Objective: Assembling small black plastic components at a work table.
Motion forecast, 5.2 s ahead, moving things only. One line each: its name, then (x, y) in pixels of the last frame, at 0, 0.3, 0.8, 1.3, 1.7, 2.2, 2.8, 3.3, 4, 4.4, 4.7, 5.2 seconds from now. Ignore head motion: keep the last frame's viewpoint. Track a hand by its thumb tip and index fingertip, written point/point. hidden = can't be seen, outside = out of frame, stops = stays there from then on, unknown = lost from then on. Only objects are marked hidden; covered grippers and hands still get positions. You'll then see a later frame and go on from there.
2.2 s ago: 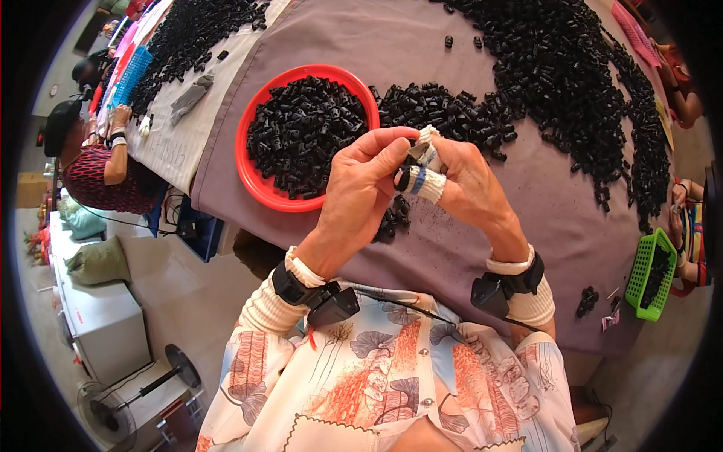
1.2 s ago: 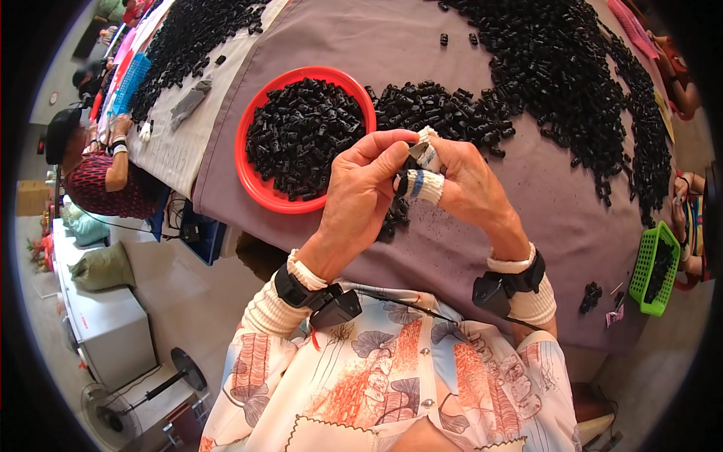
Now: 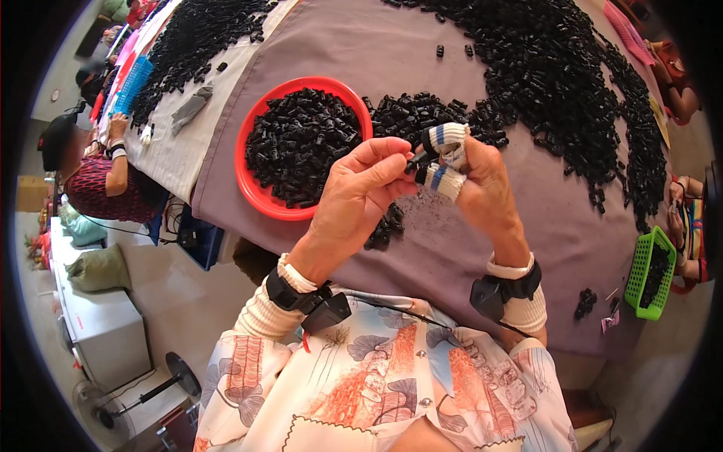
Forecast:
small metal trimming blade: (443, 158) (443, 155) (419, 157) (416, 161) (420, 167) (419, 164) (452, 158) (433, 184) (457, 181) (451, 177) (447, 175) (427, 166)
small black plastic component: (415, 163) (412, 162) (408, 169) (406, 169) (409, 169) (410, 171) (314, 143) hidden hidden hidden hidden hidden
small black plastic component: hidden hidden hidden hidden hidden hidden hidden hidden (419, 192) (417, 178) (404, 171) (401, 159)
left hand: (389, 153)/(401, 141) (396, 165)/(410, 140) (393, 160)/(406, 143) (395, 159)/(411, 146) (399, 159)/(414, 147) (396, 159)/(414, 145) (307, 145)/(311, 131) (397, 214)/(391, 203) (411, 201)/(411, 186) (409, 187)/(412, 161) (392, 176)/(403, 148) (383, 157)/(397, 137)
right hand: (422, 171)/(427, 148) (422, 172)/(428, 152) (403, 195)/(421, 174) (404, 194)/(418, 178) (406, 197)/(424, 184) (403, 197)/(419, 180) (433, 171)/(438, 164) (421, 198)/(430, 192) (444, 193)/(445, 181) (431, 194)/(433, 176) (418, 193)/(423, 172) (402, 181)/(409, 160)

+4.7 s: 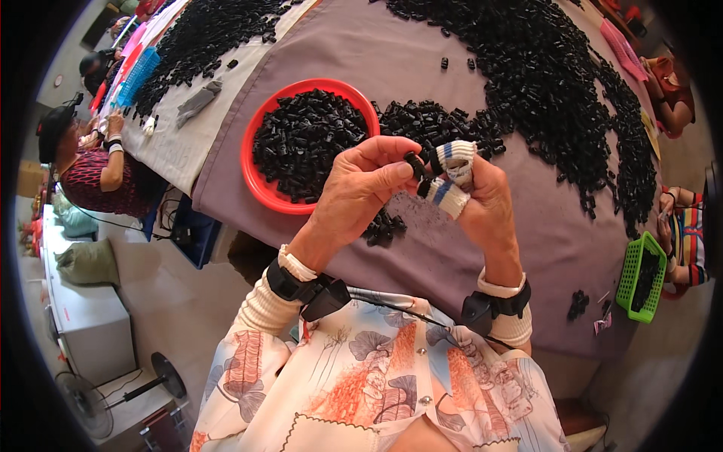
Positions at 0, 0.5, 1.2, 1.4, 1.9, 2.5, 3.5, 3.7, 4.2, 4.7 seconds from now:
small metal trimming blade: (454, 171) (436, 162) (413, 139) (413, 141) (418, 148) (424, 150) (420, 158) (419, 161) (430, 155) (427, 157)
small black plastic component: (416, 165) (413, 155) (401, 147) (402, 149) (409, 155) (413, 157) (411, 166) stops
left hand: (406, 168)/(416, 144) (397, 152)/(410, 135) (384, 136)/(404, 124) (389, 135)/(406, 126) (398, 141)/(415, 133) (400, 142)/(420, 137) (401, 150)/(419, 145) (404, 151)/(420, 146) (412, 154)/(422, 146) (400, 153)/(416, 147)
right hand: (428, 187)/(433, 168) (413, 175)/(420, 156) (396, 172)/(413, 157) (398, 174)/(413, 158) (403, 179)/(419, 168) (408, 182)/(424, 170) (409, 188)/(421, 175) stops

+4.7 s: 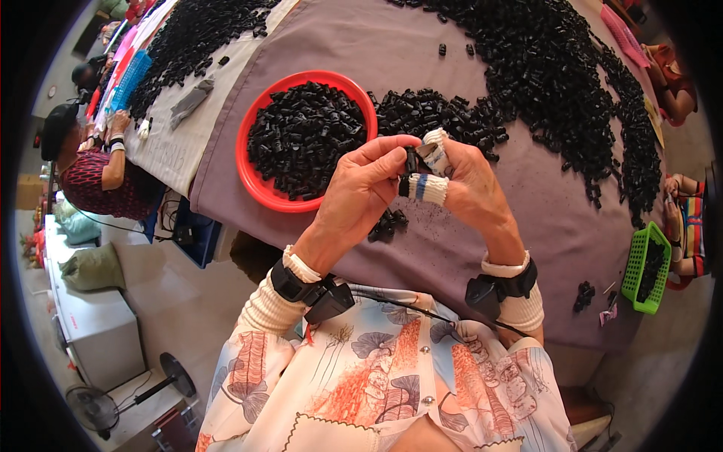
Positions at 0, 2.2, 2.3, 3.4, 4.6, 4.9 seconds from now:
small metal trimming blade: (426, 150) (421, 159) (421, 159) (457, 167) hidden hidden
left hand: (397, 147)/(415, 141) (393, 149)/(410, 140) (393, 150)/(409, 141) (404, 212)/(408, 202) (373, 229)/(361, 187) (408, 205)/(405, 168)
right hand: (409, 183)/(421, 166) (406, 187)/(418, 178) (405, 187)/(417, 177) (446, 178)/(456, 183) (523, 152)/(518, 151) (514, 130)/(512, 126)

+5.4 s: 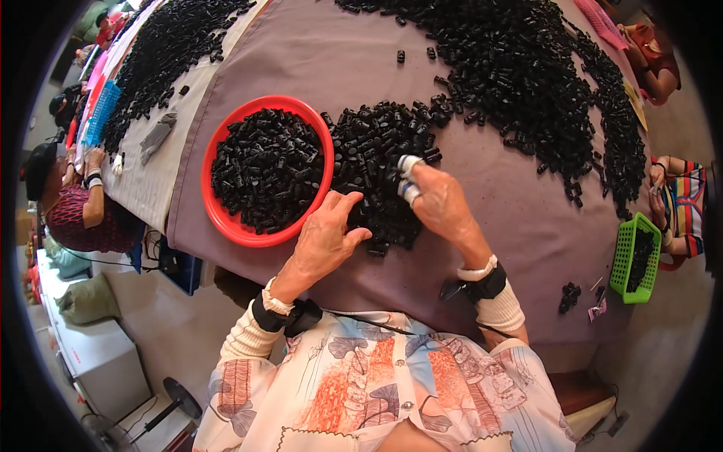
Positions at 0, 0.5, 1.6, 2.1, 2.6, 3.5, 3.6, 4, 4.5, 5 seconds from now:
small metal trimming blade: hidden hidden (470, 176) (455, 179) (433, 212) hidden hidden hidden hidden (431, 214)
heap of black plastic components: (384, 164) (373, 179) (373, 179) (373, 179) (371, 178) (366, 182) stops
tiny black plastic scrap: hidden hidden hidden hidden hidden (455, 148) (464, 150) (573, 252) (558, 274) (558, 274)
left hand: (363, 234)/(358, 197) (330, 214)/(328, 189) (350, 244)/(339, 204) (384, 274)/(384, 249) (398, 271)/(403, 247) (380, 248)/(381, 231) (380, 248)/(380, 231) (331, 237)/(326, 230) (338, 231)/(329, 214) (368, 246)/(364, 229)
right hand: (405, 181)/(406, 166) (472, 109)/(461, 98) (469, 186)/(465, 179) (459, 196)/(443, 179) (433, 227)/(421, 219) (459, 166)/(461, 165) (465, 167)/(467, 167) (566, 260)/(568, 263) (508, 229)/(507, 225) (425, 224)/(433, 219)

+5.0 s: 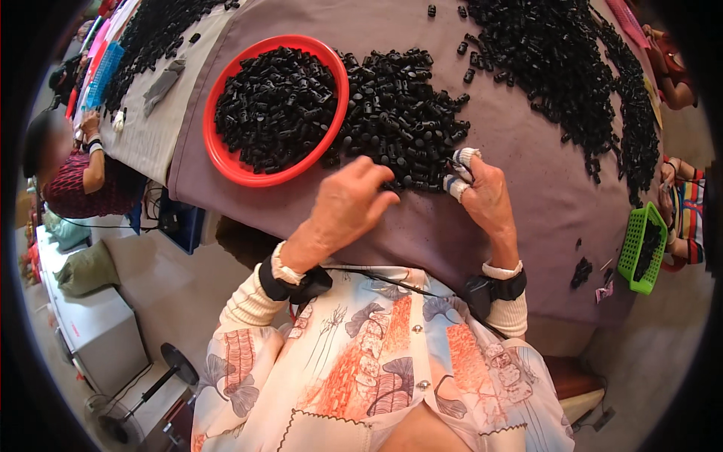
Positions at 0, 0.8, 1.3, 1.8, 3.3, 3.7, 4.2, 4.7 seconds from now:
small metal trimming blade: (458, 168) (446, 112) (432, 102) (416, 91) (414, 100) (414, 102) (412, 112) (415, 123)
small black plastic component: hidden (426, 124) (378, 87) (386, 92) (394, 107) (398, 109) (400, 119) (404, 129)
left hand: (390, 196)/(387, 177) (421, 135)/(422, 109) (350, 77)/(376, 62) (361, 80)/(388, 65) (378, 99)/(398, 79) (381, 100)/(400, 79) (387, 105)/(406, 93) (395, 113)/(411, 102)
right hand: (450, 178)/(459, 174) (433, 127)/(431, 129) (423, 72)/(416, 82) (401, 111)/(412, 105) (393, 136)/(410, 116) (395, 142)/(411, 125) (394, 148)/(412, 130) (400, 154)/(414, 142)

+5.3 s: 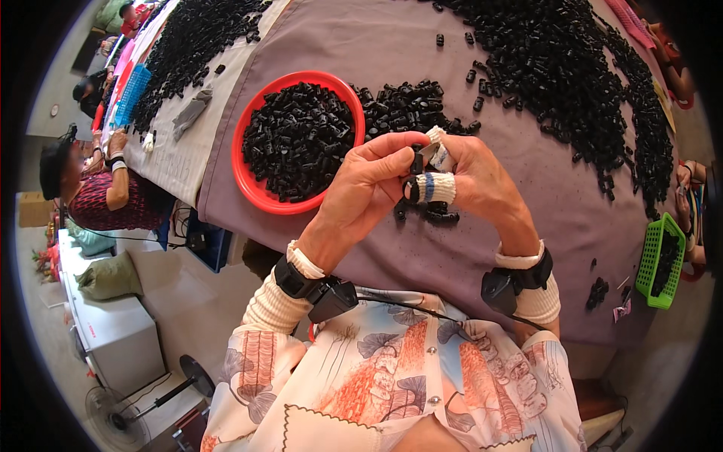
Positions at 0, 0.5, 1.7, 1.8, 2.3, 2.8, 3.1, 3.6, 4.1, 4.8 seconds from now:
small metal trimming blade: (428, 151) (407, 170) (489, 155) (475, 157) (446, 152) (448, 150) (451, 147) (454, 144) (430, 154) (428, 158)
small black plastic component: (416, 160) (399, 158) hidden hidden hidden hidden hidden hidden hidden hidden
left hand: (404, 146)/(422, 134) (388, 150)/(402, 138) (409, 170)/(412, 161) (399, 157)/(406, 147) (392, 162)/(396, 142) (397, 157)/(402, 153) (401, 159)/(410, 154) (405, 164)/(417, 155) (400, 149)/(417, 141) (403, 147)/(422, 145)
right hand: (407, 190)/(430, 171) (393, 203)/(407, 182) (472, 169)/(476, 163) (452, 171)/(458, 162) (422, 170)/(421, 152) (429, 167)/(424, 148) (438, 169)/(427, 146) (434, 158)/(429, 145) (410, 188)/(431, 168) (409, 193)/(434, 173)

